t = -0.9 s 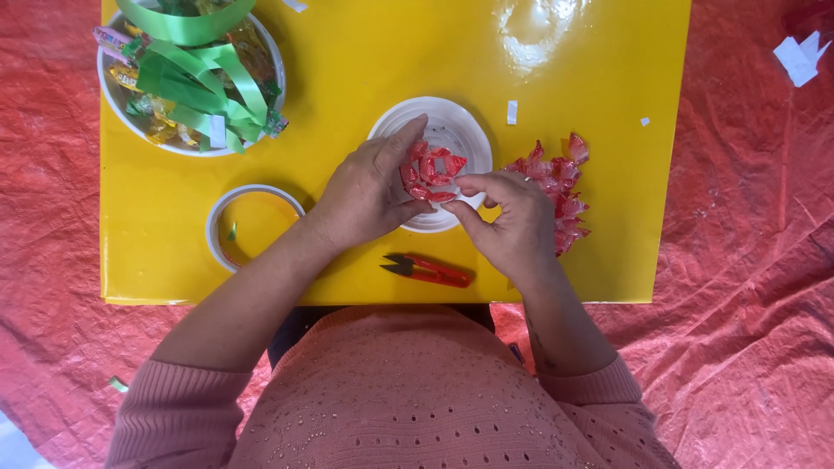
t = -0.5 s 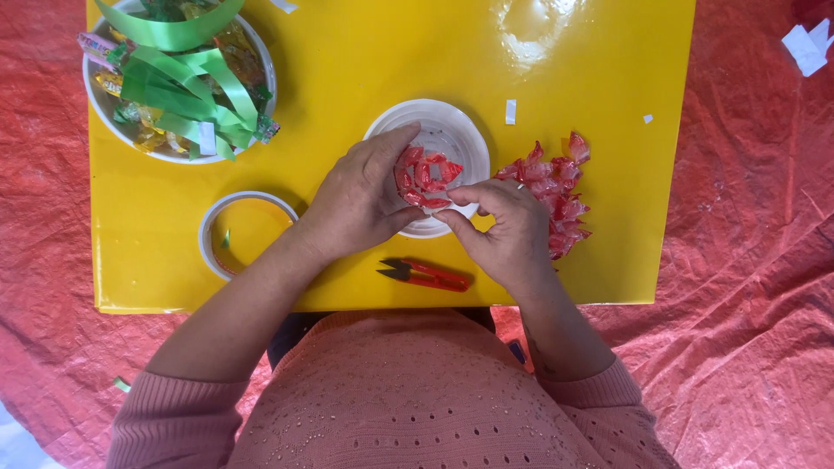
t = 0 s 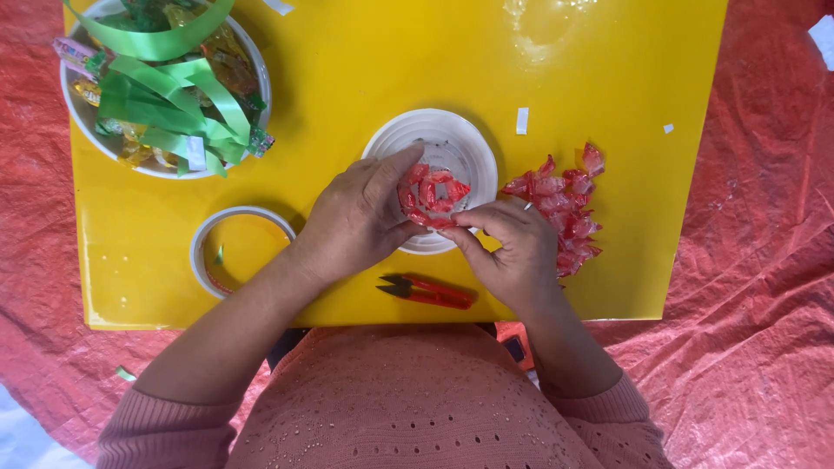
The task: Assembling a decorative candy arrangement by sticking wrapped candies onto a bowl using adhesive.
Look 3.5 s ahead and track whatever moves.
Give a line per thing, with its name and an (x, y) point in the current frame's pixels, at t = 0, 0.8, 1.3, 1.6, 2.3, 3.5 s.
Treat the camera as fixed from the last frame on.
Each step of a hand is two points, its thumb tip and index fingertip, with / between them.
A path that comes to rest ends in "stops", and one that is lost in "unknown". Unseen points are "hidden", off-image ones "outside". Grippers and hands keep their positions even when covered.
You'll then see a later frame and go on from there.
left hand: (416, 224)/(423, 151) (421, 226)/(419, 166) (423, 227)/(416, 153) (429, 232)/(416, 145) (416, 238)/(410, 132) (325, 241)/(319, 247)
right hand: (453, 235)/(453, 224) (450, 232)/(459, 220) (445, 232)/(462, 218) (485, 218)/(493, 217) (533, 246)/(560, 224) (434, 323)/(432, 313)

